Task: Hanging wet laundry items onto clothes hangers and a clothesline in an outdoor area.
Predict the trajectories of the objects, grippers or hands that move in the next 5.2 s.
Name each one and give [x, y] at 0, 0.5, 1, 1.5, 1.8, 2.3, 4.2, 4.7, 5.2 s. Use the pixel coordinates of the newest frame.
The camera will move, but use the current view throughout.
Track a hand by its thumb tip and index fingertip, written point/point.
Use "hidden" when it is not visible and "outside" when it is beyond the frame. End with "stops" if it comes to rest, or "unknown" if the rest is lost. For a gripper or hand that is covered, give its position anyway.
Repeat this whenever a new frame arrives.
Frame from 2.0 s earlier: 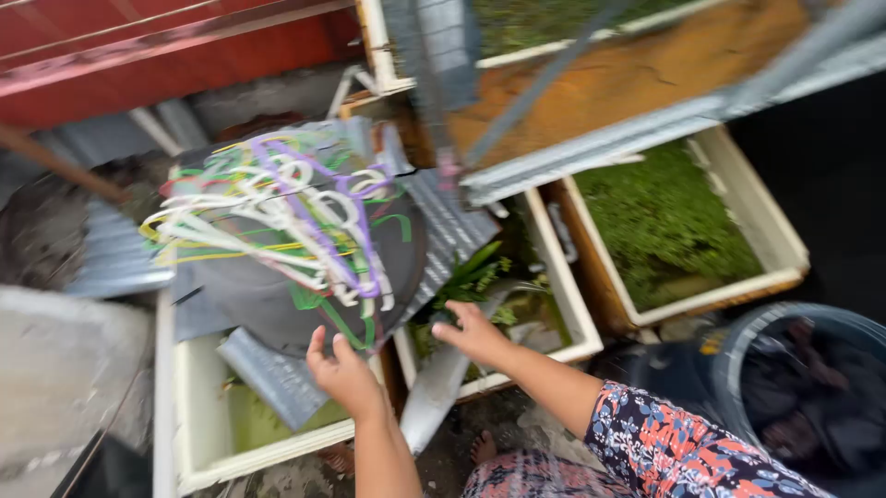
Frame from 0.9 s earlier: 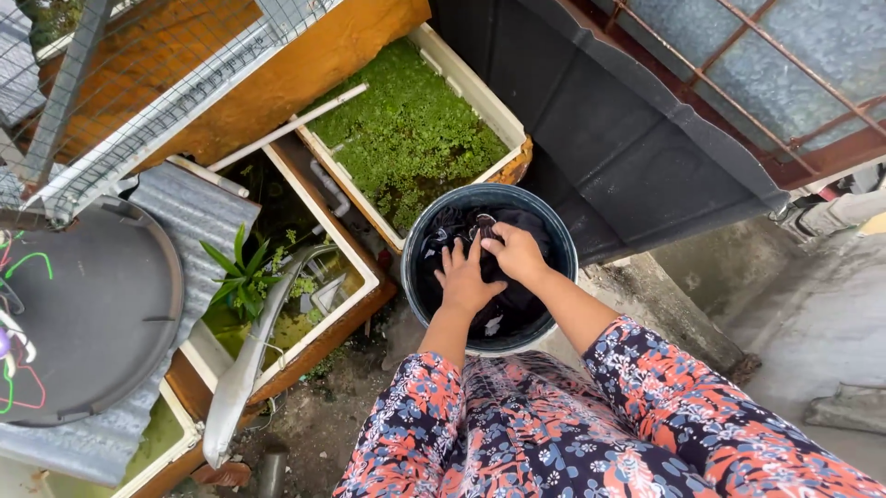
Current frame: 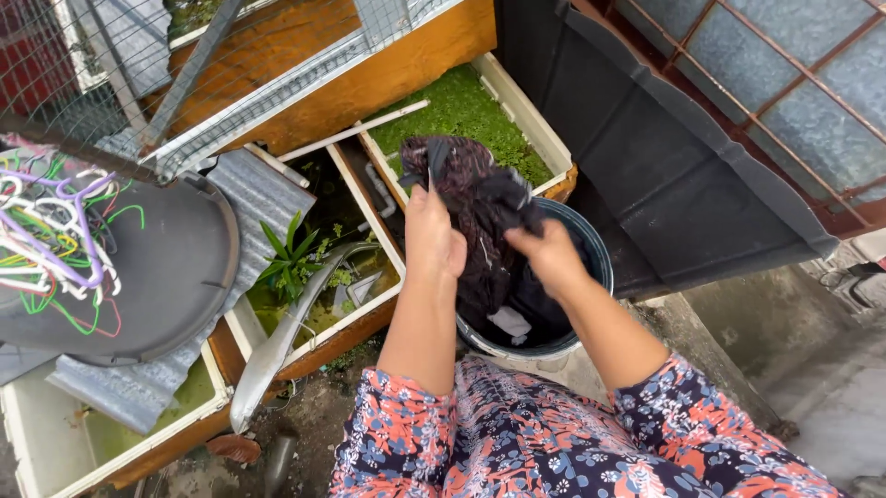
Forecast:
dark maroon patterned garment: [478, 214] [490, 186] [513, 249] [489, 257] [477, 265] [478, 287] outside outside outside
left hand: [437, 174]/[452, 170] [480, 243]/[465, 230] [447, 206]/[467, 205] [419, 225]/[432, 225] [416, 237]/[430, 233] [456, 244]/[463, 247] outside outside outside
right hand: [499, 245]/[497, 240] [538, 113]/[523, 108] [542, 179]/[534, 159] [510, 230]/[510, 217] [504, 250]/[519, 234] [496, 264]/[494, 199] outside outside outside

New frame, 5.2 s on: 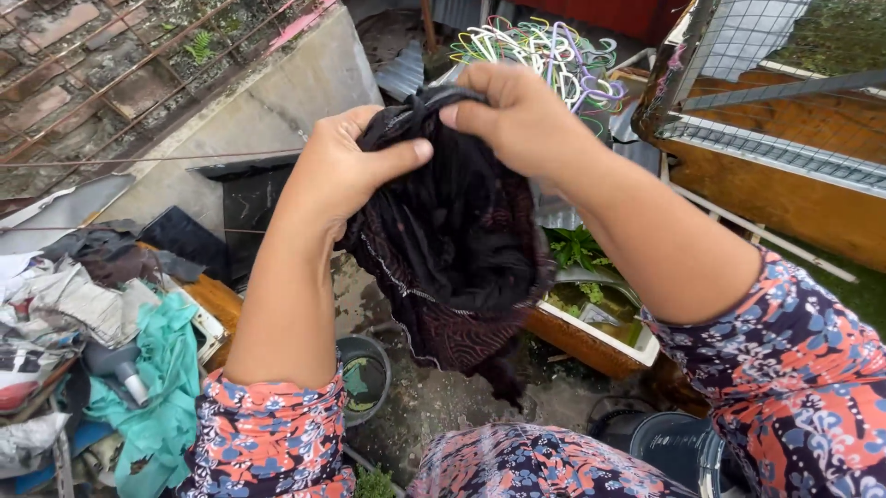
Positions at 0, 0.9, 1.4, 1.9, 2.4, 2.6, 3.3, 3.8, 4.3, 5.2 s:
dark maroon patterned garment: [450, 235] [428, 202] [388, 244] [387, 300] [457, 299] [468, 295] [418, 278] [380, 211] [349, 227] [384, 233]
left hand: [424, 149]/[420, 131] [321, 161]/[333, 148] [219, 153]/[236, 140] [200, 218]/[214, 200] [348, 239]/[359, 227] [383, 225]/[392, 211] [353, 209]/[363, 199] [326, 114]/[309, 127] [293, 95]/[309, 112] [386, 210]/[366, 184]
right hand: [443, 129]/[446, 124] [505, 78]/[510, 78] [473, 167]/[486, 149] [463, 216]/[475, 197] [507, 231]/[518, 214] [501, 229]/[511, 213] [492, 206]/[476, 186] [426, 153]/[431, 155] [363, 196]/[373, 203] [351, 155]/[347, 159]

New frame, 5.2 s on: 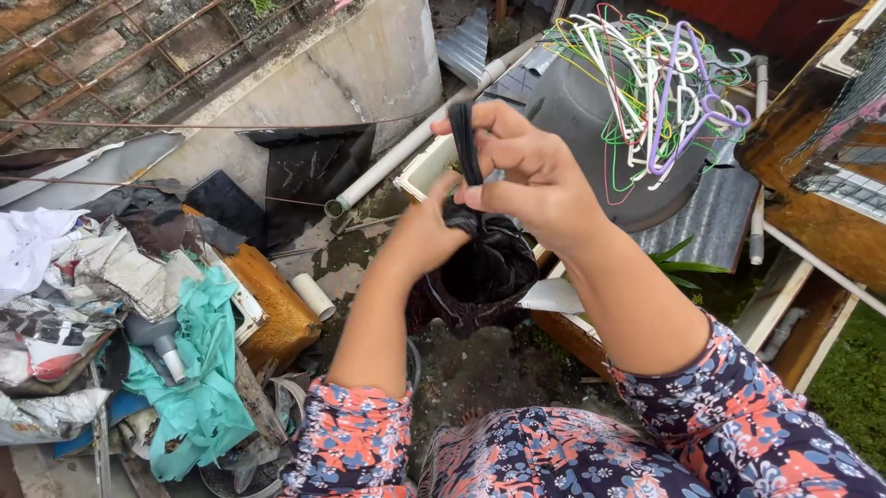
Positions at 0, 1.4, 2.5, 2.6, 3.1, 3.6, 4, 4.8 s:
dark maroon patterned garment: [473, 256] [474, 255] [420, 247] [417, 245] [435, 253] [460, 252] [478, 253] [401, 267]
left hand: [468, 225]/[450, 192] [468, 223]/[464, 173] [398, 185]/[402, 167] [402, 185]/[406, 167] [428, 190]/[430, 176] [452, 195]/[460, 176] [471, 206]/[481, 188] [325, 202]/[324, 185]
right hand: [475, 183]/[471, 186] [473, 167]/[462, 139] [523, 212]/[511, 218] [474, 207]/[452, 207] [438, 247]/[433, 236] [494, 256]/[477, 250] [508, 222]/[513, 210] [628, 250]/[621, 249]

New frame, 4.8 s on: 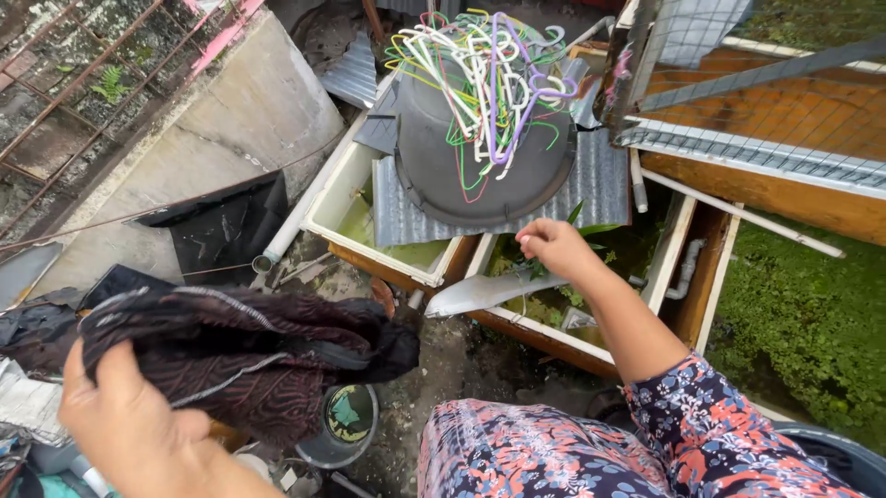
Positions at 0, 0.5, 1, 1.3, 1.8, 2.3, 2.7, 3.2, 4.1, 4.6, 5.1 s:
dark maroon patterned garment: [249, 357] [256, 338] [262, 322] [265, 314] [268, 284] [294, 298] [304, 307] [302, 301] [304, 319] [322, 334] [388, 362]
thin brown wire hanger: hidden hidden hidden hidden [483, 107] [467, 111] [420, 150] [412, 138] [349, 168] [286, 178] [272, 202]
right hand: [523, 240]/[518, 240] [549, 240]/[545, 239] [538, 157]/[544, 147] [554, 154]/[557, 145] [530, 149]/[524, 147] [516, 152]/[509, 150] [483, 171]/[477, 172] [467, 180]/[460, 177] [434, 230]/[426, 232] [422, 261]/[420, 263] [394, 302]/[398, 295]

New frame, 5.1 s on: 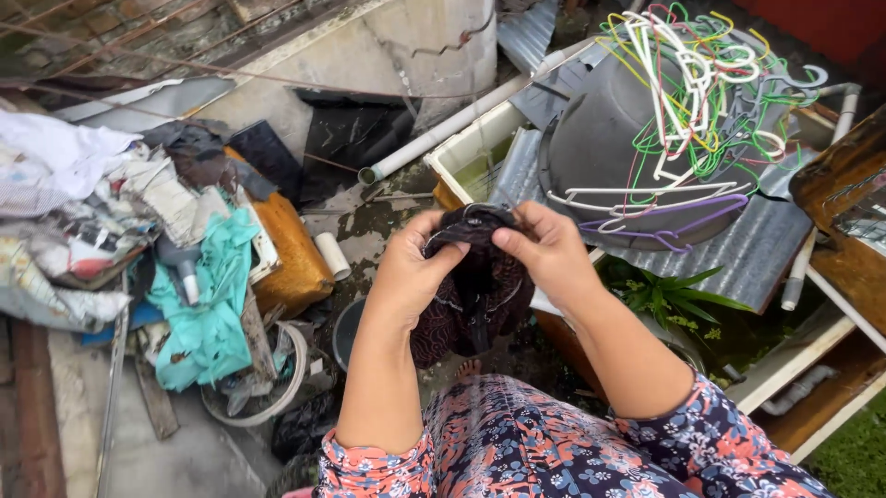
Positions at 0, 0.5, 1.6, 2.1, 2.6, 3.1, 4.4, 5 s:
dark maroon patterned garment: [471, 284] [449, 315] [430, 427] [462, 440] [499, 439] [461, 349] [469, 393] [467, 373]
thin brown wire hanger: [443, 104] [491, 142] [545, 321] [587, 304] [649, 353] [820, 384] [600, 399] [530, 311]
left hand: [463, 246]/[461, 225] [351, 278]/[320, 268] [360, 308]/[372, 302] [374, 310]/[380, 299] [464, 307]/[478, 310] [505, 239]/[504, 252] [481, 309]/[477, 306] [399, 298]/[401, 305]
right hand: [498, 236]/[503, 233] [514, 248]/[514, 246] [553, 449]/[557, 441] [616, 464]/[618, 447] outside outside [529, 375]/[542, 369] [677, 329]/[679, 301]

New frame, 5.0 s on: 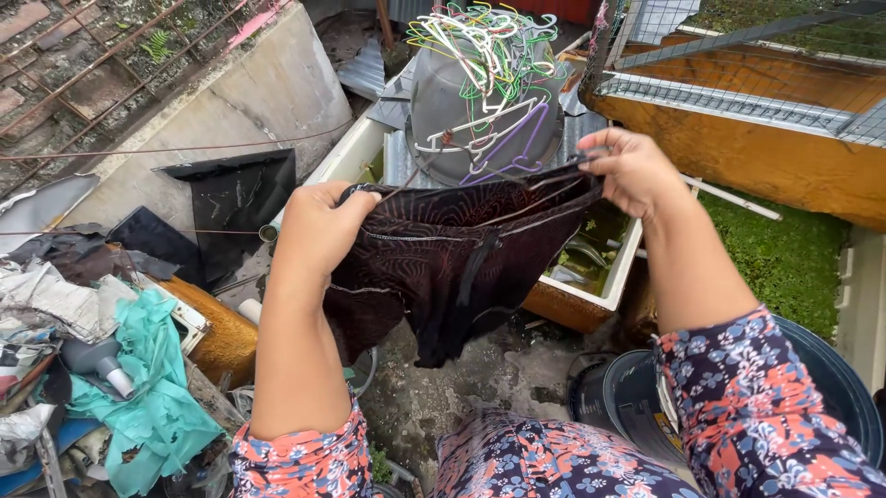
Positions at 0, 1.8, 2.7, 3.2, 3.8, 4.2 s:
dark maroon patterned garment: [450, 263] [398, 213] [510, 203] [488, 223] [414, 292] [446, 333]
thin brown wire hanger: [478, 187] hidden hidden hidden [325, 169] [253, 245]
left hand: [372, 196]/[375, 209] [391, 331]/[398, 331] [367, 361]/[369, 360] [229, 283]/[179, 266] [195, 281]/[164, 306] outside

